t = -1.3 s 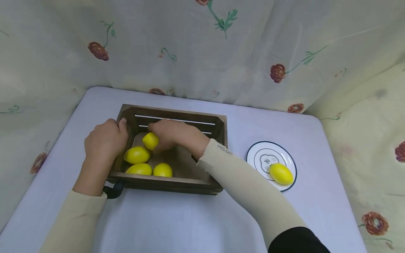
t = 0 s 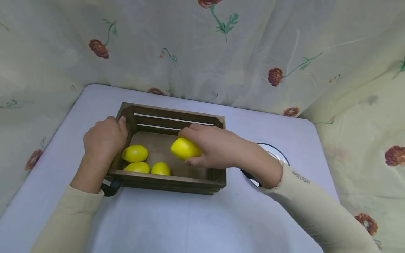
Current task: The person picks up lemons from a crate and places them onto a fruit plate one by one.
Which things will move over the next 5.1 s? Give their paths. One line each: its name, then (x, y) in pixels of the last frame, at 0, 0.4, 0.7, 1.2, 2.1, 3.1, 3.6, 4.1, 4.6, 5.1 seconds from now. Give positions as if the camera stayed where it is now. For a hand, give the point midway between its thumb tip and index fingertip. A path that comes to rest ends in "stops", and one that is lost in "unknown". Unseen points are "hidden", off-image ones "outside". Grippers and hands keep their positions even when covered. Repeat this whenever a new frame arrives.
yellow lemon: (185, 148) (202, 162) (227, 166) (247, 175) (255, 182) (254, 184) (255, 184) (254, 183) (254, 181) (258, 179)
right hand: (189, 150) (203, 162) (224, 166) (245, 172) (254, 180) (254, 181) (254, 181) (252, 179) (252, 178) (258, 175)

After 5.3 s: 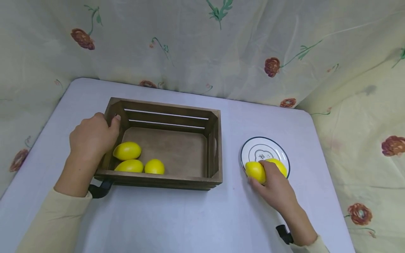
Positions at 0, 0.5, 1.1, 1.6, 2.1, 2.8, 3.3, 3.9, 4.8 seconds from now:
right hand: (256, 168) (257, 166) (260, 166) (261, 163) (251, 155) (229, 141) (211, 127) (188, 126) (184, 165)

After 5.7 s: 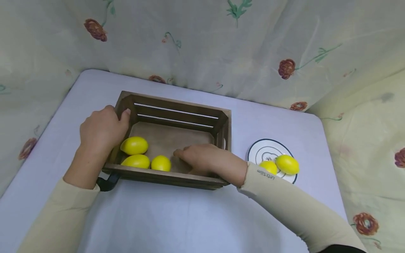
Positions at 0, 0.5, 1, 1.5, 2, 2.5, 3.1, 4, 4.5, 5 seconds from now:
yellow lemon: (161, 164) (162, 164) (180, 168) (180, 167) (172, 157) (170, 148) (179, 147) (195, 158) (203, 164) (209, 167)
right hand: (186, 164) (177, 160) (186, 165) (187, 161) (178, 155) (178, 147) (188, 146) (199, 157) (206, 162) (212, 167)

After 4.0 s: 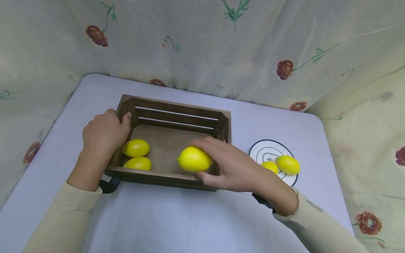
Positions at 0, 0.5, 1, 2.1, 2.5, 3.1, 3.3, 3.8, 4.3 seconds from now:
yellow lemon: (195, 160) (203, 165) (209, 169) (228, 174) (237, 175) (255, 178) (261, 179) (284, 180) (288, 182)
right hand: (199, 158) (205, 163) (211, 167) (230, 171) (236, 171) (253, 174) (258, 175) (280, 176) (284, 178)

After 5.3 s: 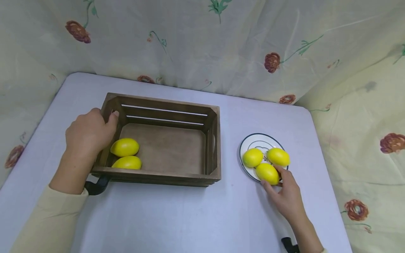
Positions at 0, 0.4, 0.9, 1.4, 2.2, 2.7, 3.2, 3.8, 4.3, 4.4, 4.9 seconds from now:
right hand: (269, 170) (269, 169) (263, 163) (242, 154) (209, 162) (197, 162) (191, 158) (180, 146) (181, 145) (181, 146) (183, 153)

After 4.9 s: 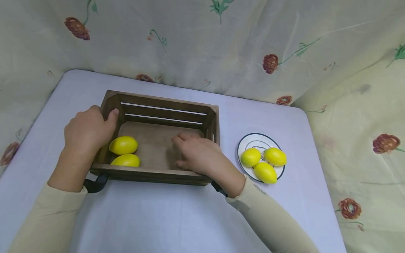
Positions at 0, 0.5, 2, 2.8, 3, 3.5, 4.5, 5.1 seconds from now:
yellow lemon: (126, 162) (126, 162) (126, 162) (123, 164) (124, 163) (135, 165) (138, 163) (135, 159)
right hand: (182, 151) (175, 152) (140, 154) (135, 162) (135, 161) (145, 163) (148, 163) (145, 157)

